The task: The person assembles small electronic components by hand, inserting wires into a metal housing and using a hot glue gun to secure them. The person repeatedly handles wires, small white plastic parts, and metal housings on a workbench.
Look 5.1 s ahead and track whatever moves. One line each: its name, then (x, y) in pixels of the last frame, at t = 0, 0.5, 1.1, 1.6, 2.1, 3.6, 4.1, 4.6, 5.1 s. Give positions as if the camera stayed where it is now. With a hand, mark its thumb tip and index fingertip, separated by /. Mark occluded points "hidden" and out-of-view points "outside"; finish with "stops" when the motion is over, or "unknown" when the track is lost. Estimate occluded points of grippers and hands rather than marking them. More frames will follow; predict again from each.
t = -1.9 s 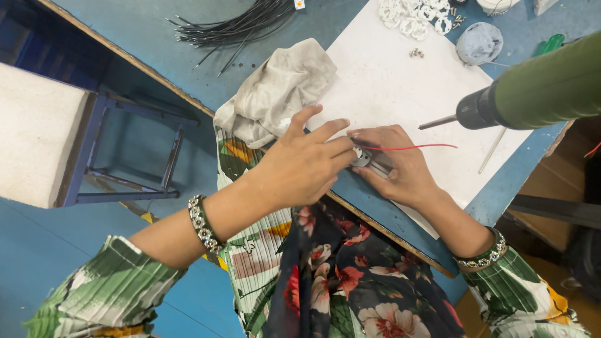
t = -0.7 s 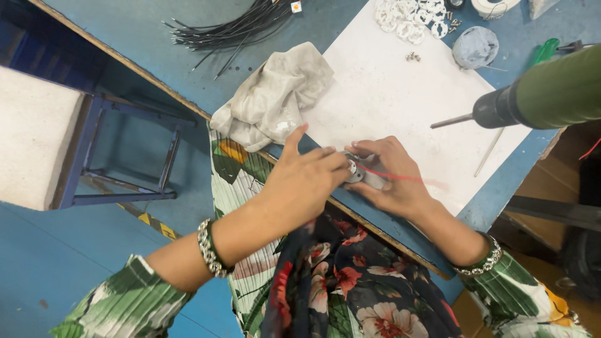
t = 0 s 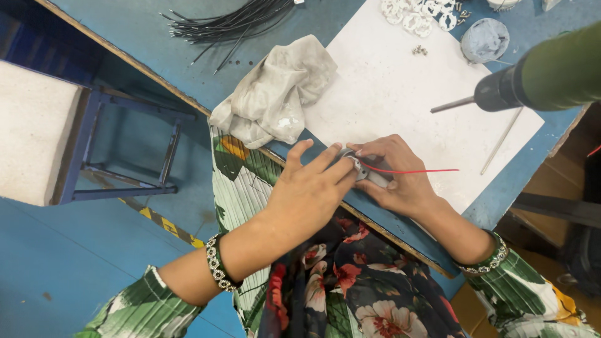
round metal LED housing with red and black wires: (362, 170) (362, 170) (361, 167) (360, 168) (359, 173) (356, 179) stops
left hand: (336, 186)/(350, 173) (341, 184)/(346, 174) (331, 183)/(343, 175) (339, 189)/(348, 175) (339, 191)/(349, 177) (337, 189)/(350, 172) (332, 191)/(323, 183) (343, 198)/(349, 184) (340, 192)/(349, 186)
right hand: (355, 182)/(363, 152) (354, 180)/(366, 149) (351, 178)/(368, 153) (355, 178)/(366, 156) (355, 184)/(366, 157) (356, 193)/(367, 170) (366, 187)/(374, 170) (354, 197)/(362, 155) (355, 197)/(359, 158)

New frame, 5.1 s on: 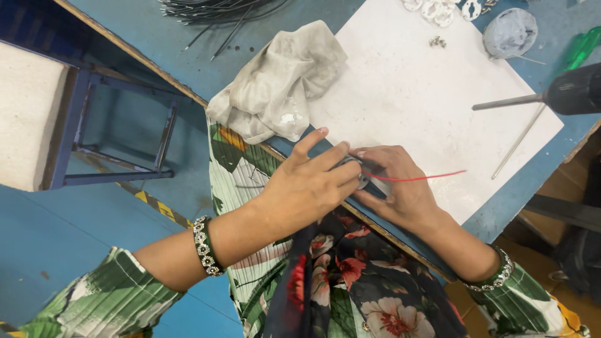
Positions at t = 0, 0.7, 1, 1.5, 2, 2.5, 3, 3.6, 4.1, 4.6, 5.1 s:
left hand: (340, 188)/(349, 181) (334, 200)/(341, 177) (338, 189)/(347, 172) (333, 190)/(335, 170) (328, 184)/(328, 174) (330, 173)/(327, 166) (340, 192)/(344, 177) (330, 199)/(343, 179) (332, 207)/(339, 176) (342, 204)/(349, 178) (334, 198)/(348, 178)
right hand: (354, 192)/(362, 152) (351, 193)/(377, 172) (351, 190)/(362, 166) (348, 193)/(366, 167) (345, 193)/(348, 166) (344, 189)/(349, 165) (348, 193)/(371, 172) (349, 191)/(370, 172) (345, 192)/(370, 170) (350, 194)/(369, 171) (351, 193)/(373, 176)

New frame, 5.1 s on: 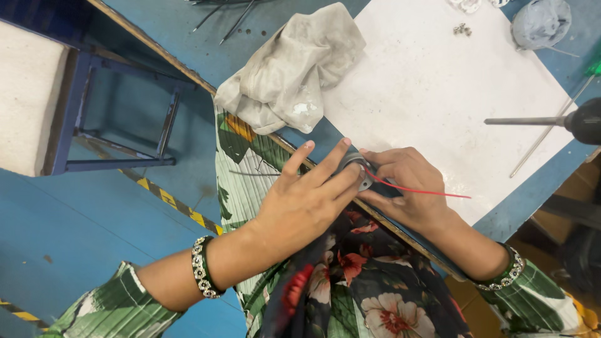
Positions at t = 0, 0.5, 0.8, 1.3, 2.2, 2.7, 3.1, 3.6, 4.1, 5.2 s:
round metal LED housing with red and black wires: (358, 173) (356, 172) (355, 172) (352, 179) (351, 176) (355, 178) (358, 179) (360, 178) (356, 184) (357, 189)
left hand: (340, 196)/(355, 176) (335, 201)/(353, 172) (331, 206)/(350, 179) (327, 188)/(332, 181) (325, 187)/(331, 180) (334, 201)/(349, 183) (337, 208)/(354, 186) (338, 209)/(354, 186) (339, 208)/(357, 188) (340, 204)/(362, 181)
right hand: (357, 192)/(382, 175) (356, 194)/(380, 174) (356, 193)/(378, 172) (363, 180)/(367, 175) (371, 171)/(360, 168) (359, 165)/(362, 161) (365, 154)/(367, 157) (372, 155)/(377, 160) outside/(418, 337) (375, 230)/(404, 200)

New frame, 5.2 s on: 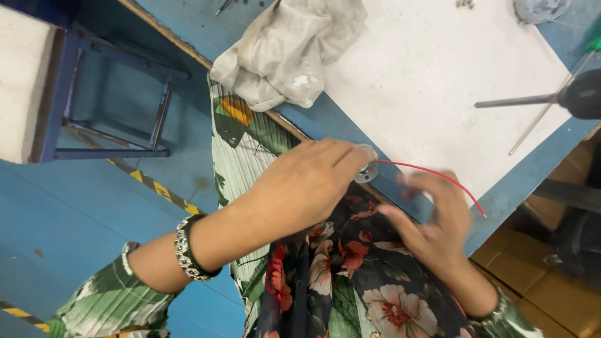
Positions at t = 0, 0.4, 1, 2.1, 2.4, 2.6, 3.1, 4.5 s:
round metal LED housing with red and black wires: (362, 166) (359, 162) (361, 162) (362, 163) (363, 163) (362, 162) (369, 148) (365, 150)
left hand: (344, 182)/(366, 158) (341, 182)/(351, 167) (338, 181)/(353, 169) (335, 182)/(353, 171) (342, 181)/(350, 176) (342, 182)/(350, 176) (340, 175)/(357, 151) (345, 166)/(355, 155)
right hand: (379, 210)/(408, 178) (354, 182)/(369, 140) (360, 181)/(368, 142) (360, 182)/(366, 142) (362, 183)/(367, 143) (363, 182)/(365, 142) (369, 163)/(388, 139) (368, 166)/(374, 147)

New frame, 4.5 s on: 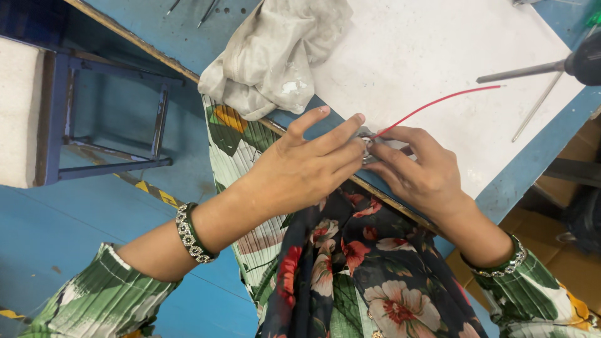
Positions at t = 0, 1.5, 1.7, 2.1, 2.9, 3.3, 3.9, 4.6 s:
left hand: (344, 167)/(353, 155) (344, 172)/(355, 150) (343, 171)/(354, 152) (345, 173)/(359, 152) (348, 170)/(355, 151) (344, 173)/(354, 154) (349, 182)/(355, 157) (353, 170)/(366, 125)

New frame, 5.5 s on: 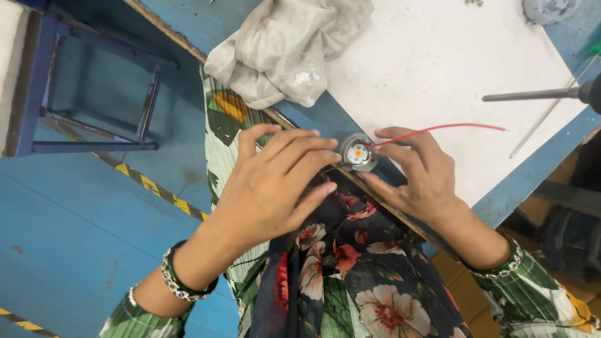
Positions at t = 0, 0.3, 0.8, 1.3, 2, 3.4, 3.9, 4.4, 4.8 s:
round metal LED housing with red and black wires: (358, 154) (357, 152) (358, 153) (366, 150) (362, 159) (359, 152) (358, 153) (361, 151) (372, 149)
left hand: (331, 186)/(331, 159) (339, 178)/(338, 161) (340, 179)/(347, 162) (349, 162)/(352, 158) (349, 161)/(358, 155) (338, 173)/(345, 162) (338, 177)/(348, 165) (335, 177)/(343, 166) (342, 169)/(361, 154)
right hand: (364, 170)/(382, 146) (365, 169)/(368, 157) (366, 168)/(372, 155) (366, 170)/(380, 152) (365, 171)/(380, 152) (366, 168)/(371, 150) (369, 165)/(372, 151) (368, 164)/(376, 152) (374, 158)/(389, 145)

